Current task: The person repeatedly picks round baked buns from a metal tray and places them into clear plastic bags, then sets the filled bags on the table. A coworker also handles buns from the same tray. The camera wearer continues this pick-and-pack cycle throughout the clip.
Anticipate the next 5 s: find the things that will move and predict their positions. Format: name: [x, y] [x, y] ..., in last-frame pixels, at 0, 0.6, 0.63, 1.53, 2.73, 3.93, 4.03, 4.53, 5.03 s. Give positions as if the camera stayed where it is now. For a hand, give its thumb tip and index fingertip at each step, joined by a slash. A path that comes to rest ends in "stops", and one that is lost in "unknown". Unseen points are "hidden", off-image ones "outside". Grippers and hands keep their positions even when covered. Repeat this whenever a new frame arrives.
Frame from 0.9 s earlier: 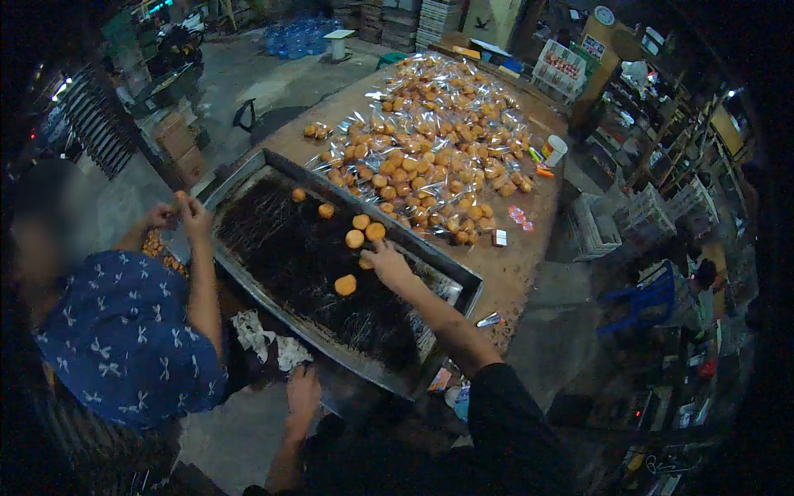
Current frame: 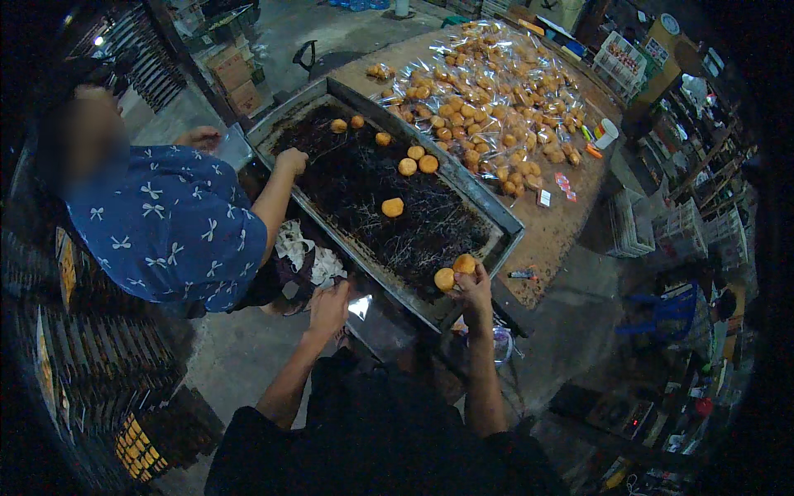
round golden bun: [444, 279] [391, 292] [390, 293] hidden [370, 300] [344, 279] [346, 285] [354, 309] [353, 312]
round golden bun: [464, 264] [414, 281] [408, 286] hidden [356, 285] [341, 255] [343, 261] [354, 284] [359, 288]
round golden bun: [392, 207] [392, 207] [392, 207] [392, 207] [392, 207] [420, 207] [404, 232] [382, 288] [376, 302]
round golden bun: [407, 166] [407, 166] [407, 166] [407, 166] [407, 166] [422, 226] [422, 236] [424, 249] [378, 274]
clear plastic bag: [360, 310] [398, 314] [398, 315] [415, 318] [376, 283] [358, 260] [360, 267] [368, 285] [372, 290]
left hand: [344, 299]/[345, 289] [390, 327]/[386, 316] [393, 330]/[392, 318] [400, 327]/[406, 317] [361, 302]/[364, 286] [327, 261]/[348, 256] [330, 267]/[349, 260] [338, 288]/[357, 278] [341, 293]/[359, 285]
right hand: [455, 274]/[463, 259] [414, 294]/[422, 262] [412, 297]/[416, 267] [413, 306]/[412, 299] [414, 210]/[408, 203] [422, 210]/[423, 201] [405, 236]/[411, 221] [413, 262]/[426, 237] [396, 272]/[406, 262]

